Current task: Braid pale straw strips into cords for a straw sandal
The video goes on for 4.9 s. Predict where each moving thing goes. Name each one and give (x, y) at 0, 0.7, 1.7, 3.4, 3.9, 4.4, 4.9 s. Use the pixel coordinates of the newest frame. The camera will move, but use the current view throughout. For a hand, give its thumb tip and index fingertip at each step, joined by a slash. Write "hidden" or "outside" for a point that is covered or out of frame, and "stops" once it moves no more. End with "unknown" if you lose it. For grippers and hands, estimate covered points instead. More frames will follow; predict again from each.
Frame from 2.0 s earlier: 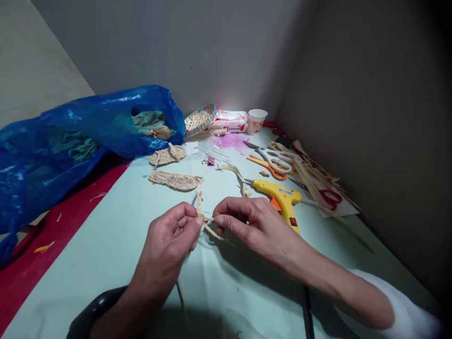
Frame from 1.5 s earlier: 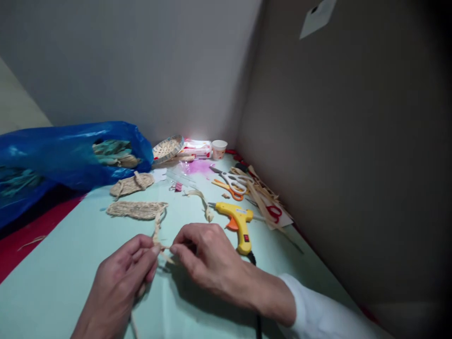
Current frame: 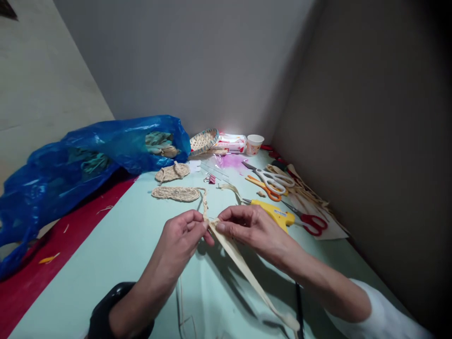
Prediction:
braided straw cord: (206, 210) (211, 213) (207, 212) (198, 205) (202, 208) (203, 207) (206, 211)
pale straw strip: (249, 273) (250, 284) (257, 289) (242, 284) (239, 290) (274, 272) (228, 235)
left hand: (213, 220)/(208, 229) (218, 226)/(211, 235) (214, 226)/(207, 232) (206, 218)/(199, 229) (212, 218)/(206, 226) (212, 219)/(207, 228) (213, 222)/(208, 236)

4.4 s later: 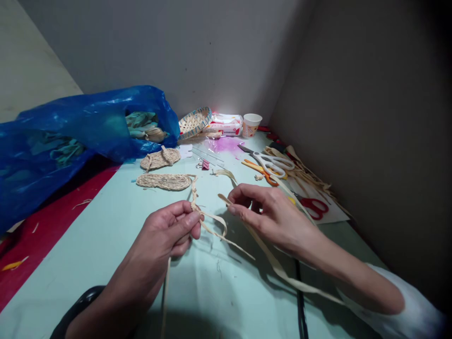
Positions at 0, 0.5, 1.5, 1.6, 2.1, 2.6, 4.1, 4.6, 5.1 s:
braided straw cord: (194, 198) (198, 201) (200, 203) (200, 204) (201, 208) (202, 206) (208, 204) (210, 199) (211, 199)
pale straw strip: (277, 266) (224, 228) (213, 226) (213, 226) hidden hidden hidden hidden hidden
left hand: (205, 211)/(200, 221) (207, 214)/(201, 230) (212, 217)/(203, 224) (213, 218)/(204, 224) (213, 222)/(208, 226) (212, 216)/(208, 221) (203, 222)/(207, 225) (206, 235)/(214, 232) (213, 235)/(219, 237)
right hand: (231, 207)/(231, 211) (225, 220)/(220, 227) (215, 229)/(216, 236) (217, 230)/(215, 235) (212, 239)/(210, 250) (200, 249)/(205, 244) (213, 220)/(217, 228) (214, 210)/(217, 222) (214, 214)/(220, 223)

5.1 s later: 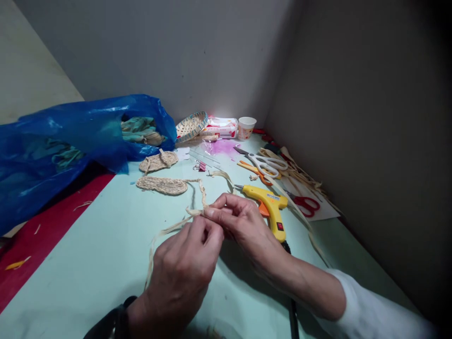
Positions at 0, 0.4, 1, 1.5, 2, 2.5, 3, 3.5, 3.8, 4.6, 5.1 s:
braided straw cord: (204, 198) (209, 191) (203, 204) (204, 208) (205, 207) (199, 202) (198, 201) (202, 206) (204, 208) (208, 210) (204, 210)
narrow pale straw strip: (298, 213) (298, 213) (298, 213) (298, 213) (298, 213) (298, 213) (262, 171) (308, 267) (304, 275) (318, 280) (322, 291)
left hand: (207, 231)/(213, 234) (214, 239)/(221, 219) (215, 219)/(212, 223) (214, 218)/(206, 217) (215, 220)/(203, 219) (211, 216)/(202, 216) (208, 211)/(201, 216) (212, 217)/(207, 223) (215, 219)/(208, 225) (218, 221)/(212, 225) (213, 219)/(208, 229)
right hand: (207, 212)/(213, 220) (212, 201)/(217, 208) (206, 218)/(212, 228) (217, 224)/(209, 214) (217, 228)/(211, 214) (238, 192)/(235, 191) (267, 179)/(270, 183) (225, 206)/(219, 206) (216, 223)/(221, 217) (219, 231)/(219, 228) (225, 227)/(222, 234)

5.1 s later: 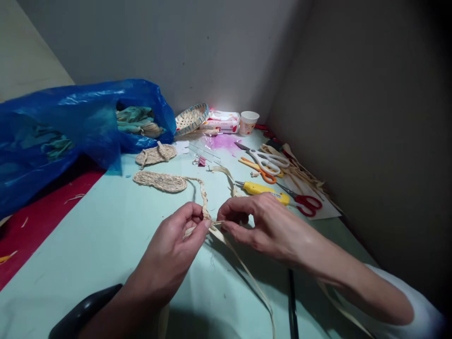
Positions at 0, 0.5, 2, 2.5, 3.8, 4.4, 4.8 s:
braided straw cord: (205, 205) (202, 200) (205, 203) (206, 203) (194, 197) (197, 197) (199, 202)
narrow pale straw strip: (326, 292) hidden (325, 262) (330, 279) hidden hidden hidden
left hand: (214, 216)/(208, 226) (214, 211)/(208, 217) (214, 212)/(210, 216) (215, 214)/(211, 219) (206, 209)/(204, 211) (207, 212)/(208, 212) (209, 214)/(207, 215)
right hand: (226, 224)/(223, 231) (219, 224)/(211, 227) (225, 214)/(217, 216) (218, 213)/(217, 220) (214, 239)/(201, 226) (210, 238)/(206, 240) (214, 220)/(212, 214)

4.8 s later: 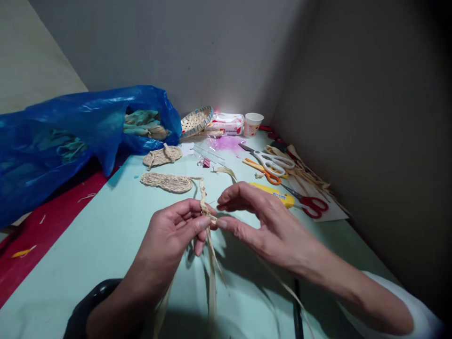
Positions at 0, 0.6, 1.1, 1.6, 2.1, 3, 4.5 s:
braided straw cord: (204, 202) (207, 203) (204, 203) (211, 199) (213, 194) (210, 196) (214, 202)
left hand: (214, 214)/(212, 215) (213, 214)/(198, 209) (214, 217)/(203, 211) (215, 218)/(214, 224) (216, 228)/(224, 223) (224, 210)/(224, 222) (217, 212)/(211, 201)
right hand: (220, 220)/(217, 213) (213, 220)/(209, 229) (212, 216)/(207, 228) (220, 216)/(220, 220) (219, 203)/(220, 215) (218, 209)/(220, 224) (218, 220)/(216, 226)

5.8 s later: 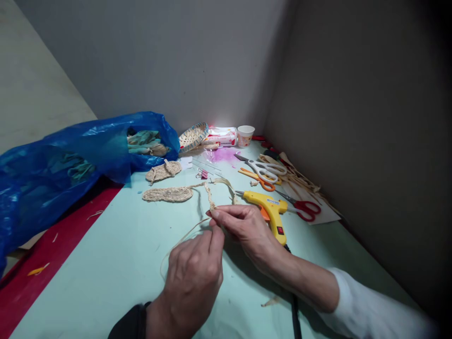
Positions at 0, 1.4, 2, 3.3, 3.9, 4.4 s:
braided straw cord: (211, 202) (203, 208) (200, 214) (205, 223) (204, 218) (207, 209)
woven straw sandal sole: (167, 195) (167, 195) (167, 195) (184, 181) (187, 185) (187, 185)
left hand: (217, 241)/(221, 242) (214, 219)/(214, 222) (213, 229)/(206, 237) (210, 243)/(213, 244) (208, 240)/(199, 231) (201, 231)/(203, 237)
right hand: (212, 211)/(210, 226) (216, 235)/(213, 240) (207, 260)/(207, 256) (191, 181)/(193, 176) (205, 242)/(208, 261) (210, 227)/(207, 238)

